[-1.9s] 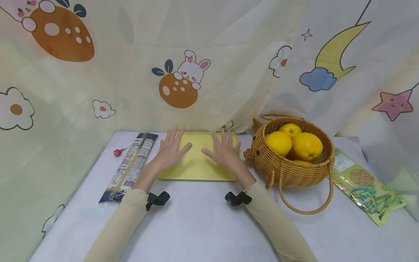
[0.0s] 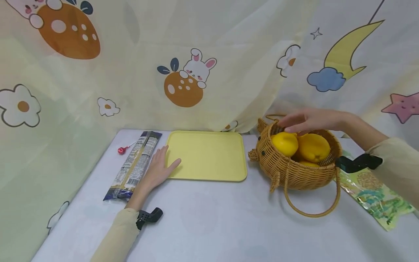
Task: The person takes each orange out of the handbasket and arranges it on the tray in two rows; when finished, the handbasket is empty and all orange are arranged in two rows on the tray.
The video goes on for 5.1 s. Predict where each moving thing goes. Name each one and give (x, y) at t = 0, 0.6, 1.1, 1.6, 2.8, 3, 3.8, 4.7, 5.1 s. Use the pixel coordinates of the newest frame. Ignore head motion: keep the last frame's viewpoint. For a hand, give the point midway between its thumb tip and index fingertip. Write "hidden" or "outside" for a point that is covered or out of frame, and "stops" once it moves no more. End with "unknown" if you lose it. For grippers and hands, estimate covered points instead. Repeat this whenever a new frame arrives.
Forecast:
orange: (285, 143) (285, 144) (285, 144) (285, 144) (285, 144) (285, 144) (262, 120) (205, 120) (194, 125)
right hand: (285, 129) (279, 138) (276, 140) (277, 140) (277, 142) (278, 141) (261, 114) (205, 116) (194, 120)

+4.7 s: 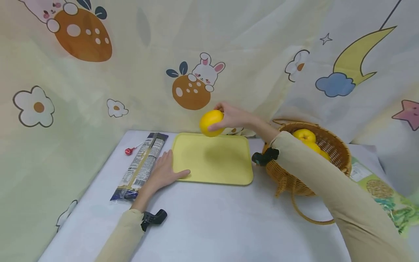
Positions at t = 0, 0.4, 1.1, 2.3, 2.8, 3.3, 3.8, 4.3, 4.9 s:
orange: (212, 123) (201, 128) (188, 132) (181, 134) stops
right hand: (213, 119) (201, 123) (188, 128) (181, 129) (184, 129) (187, 128) (190, 152) (260, 187) (290, 173)

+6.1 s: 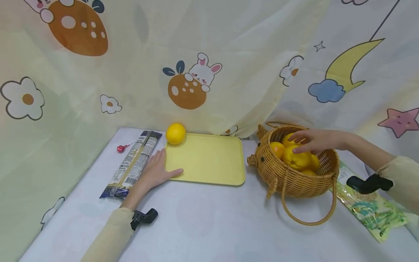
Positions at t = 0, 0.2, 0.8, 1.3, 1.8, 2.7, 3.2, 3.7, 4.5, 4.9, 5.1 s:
orange: (297, 156) (297, 157) (296, 157) (296, 157) (297, 157) (296, 158) (295, 139) (273, 117) (223, 123) (209, 127) (201, 122)
right hand: (293, 147) (288, 152) (286, 156) (285, 156) (285, 157) (286, 158) (289, 136) (269, 113) (219, 121) (205, 126) (197, 121)

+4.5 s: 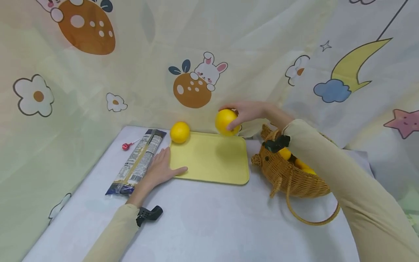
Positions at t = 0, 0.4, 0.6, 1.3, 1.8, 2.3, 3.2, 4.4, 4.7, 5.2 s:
orange: (228, 122) (214, 126) (206, 121) (202, 128) (201, 132) (199, 133) (198, 134) (203, 136) stops
right hand: (224, 120) (210, 125) (202, 120) (201, 125) (200, 128) (198, 130) (197, 131) (245, 176) (272, 187) (293, 164)

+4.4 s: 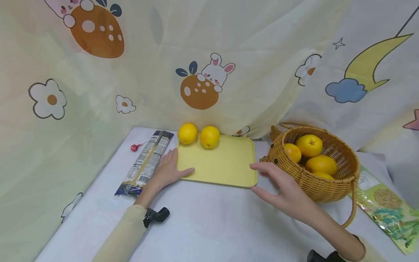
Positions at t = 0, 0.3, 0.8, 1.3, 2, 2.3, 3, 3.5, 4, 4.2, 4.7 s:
right hand: (253, 180) (281, 191) (303, 168) (306, 141) (297, 148) (297, 149) (302, 143) stops

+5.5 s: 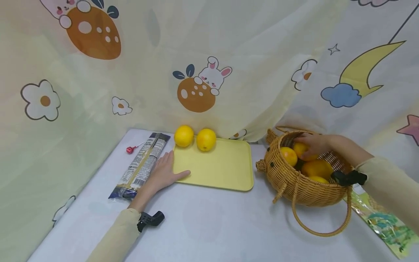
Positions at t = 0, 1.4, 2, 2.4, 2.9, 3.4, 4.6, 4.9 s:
orange: (304, 150) (306, 150) (306, 150) (306, 151) (310, 152) (310, 155) (224, 119) (222, 130)
right hand: (300, 149) (302, 151) (302, 155) (304, 156) (304, 155) (303, 154) (222, 120) (219, 131)

